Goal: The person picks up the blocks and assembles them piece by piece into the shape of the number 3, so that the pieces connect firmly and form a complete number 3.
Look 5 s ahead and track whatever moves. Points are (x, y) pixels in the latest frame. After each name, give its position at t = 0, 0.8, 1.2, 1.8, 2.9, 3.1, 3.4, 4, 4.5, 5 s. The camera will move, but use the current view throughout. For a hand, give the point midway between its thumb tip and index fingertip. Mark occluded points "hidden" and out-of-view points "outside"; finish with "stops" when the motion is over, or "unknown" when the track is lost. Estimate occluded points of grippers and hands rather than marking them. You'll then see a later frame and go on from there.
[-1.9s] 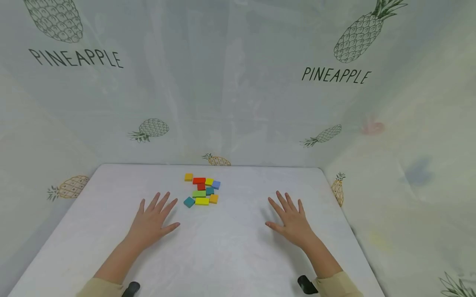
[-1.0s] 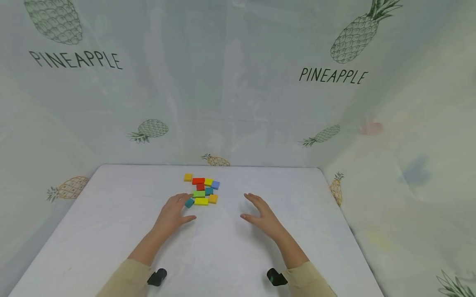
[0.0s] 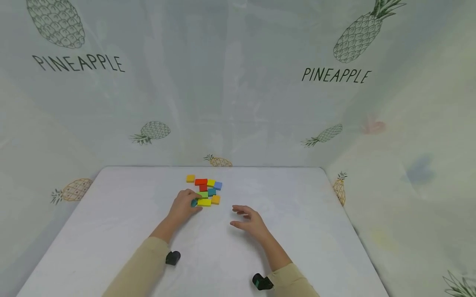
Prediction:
yellow rectangular block: (205, 202) (205, 200) (211, 197) (225, 209) (229, 225) stops
left hand: (201, 206) (202, 204) (209, 200) (223, 214) (227, 229) (225, 227) stops
right hand: (232, 217) (230, 218) (236, 214) (243, 215) (238, 225) (237, 226) (237, 227) (237, 228) (236, 228) (231, 216)

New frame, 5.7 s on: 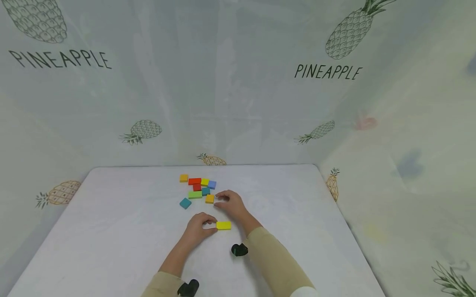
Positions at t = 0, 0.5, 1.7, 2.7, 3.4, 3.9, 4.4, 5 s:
orange square block: (210, 199) (210, 198) (220, 204) (235, 219) (236, 223) stops
right hand: (214, 202) (213, 201) (224, 207) (239, 223) (239, 228) stops

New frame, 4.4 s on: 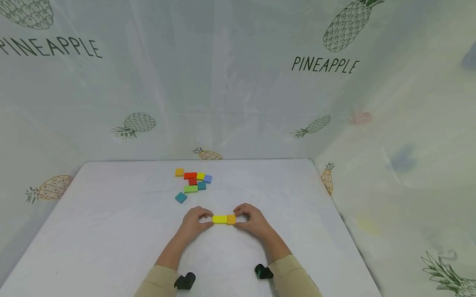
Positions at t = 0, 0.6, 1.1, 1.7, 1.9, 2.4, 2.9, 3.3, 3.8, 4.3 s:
right hand: (235, 224) (234, 222) (234, 222) (231, 211) (227, 203) (214, 188) (209, 184) (207, 183) (208, 182) (212, 181)

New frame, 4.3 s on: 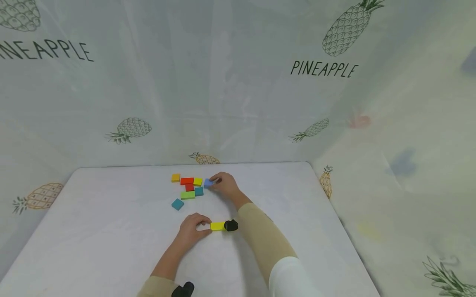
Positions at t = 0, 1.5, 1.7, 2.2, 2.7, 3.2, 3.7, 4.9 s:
light blue square block: (209, 182) (229, 205) (232, 207) (234, 212) stops
right hand: (209, 186) (232, 207) (234, 210) (237, 215) stops

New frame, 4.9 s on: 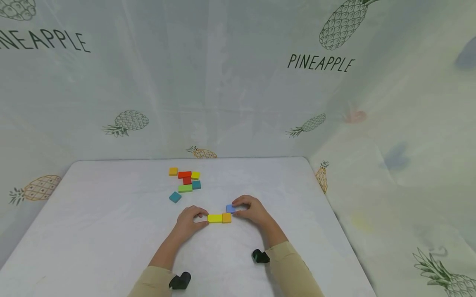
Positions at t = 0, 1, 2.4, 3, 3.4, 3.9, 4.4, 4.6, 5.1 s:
teal square block: (196, 185) (196, 185) (196, 185) (198, 185) (203, 185) (211, 189) (224, 196) (227, 198) (235, 209)
right hand: (233, 212) (209, 197) (198, 187) (199, 187) (204, 187) (213, 191) (226, 199) (230, 202) (239, 213)

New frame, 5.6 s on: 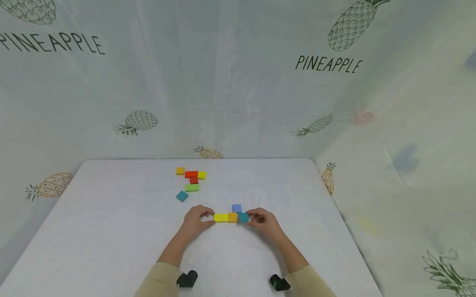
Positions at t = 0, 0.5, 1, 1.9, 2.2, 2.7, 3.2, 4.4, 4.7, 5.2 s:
teal square block: (243, 217) (241, 224) (240, 226) stops
left hand: (215, 221) (214, 221) (214, 221) (214, 221) (214, 221) (214, 221) (214, 220) (193, 189) (195, 184) (195, 183)

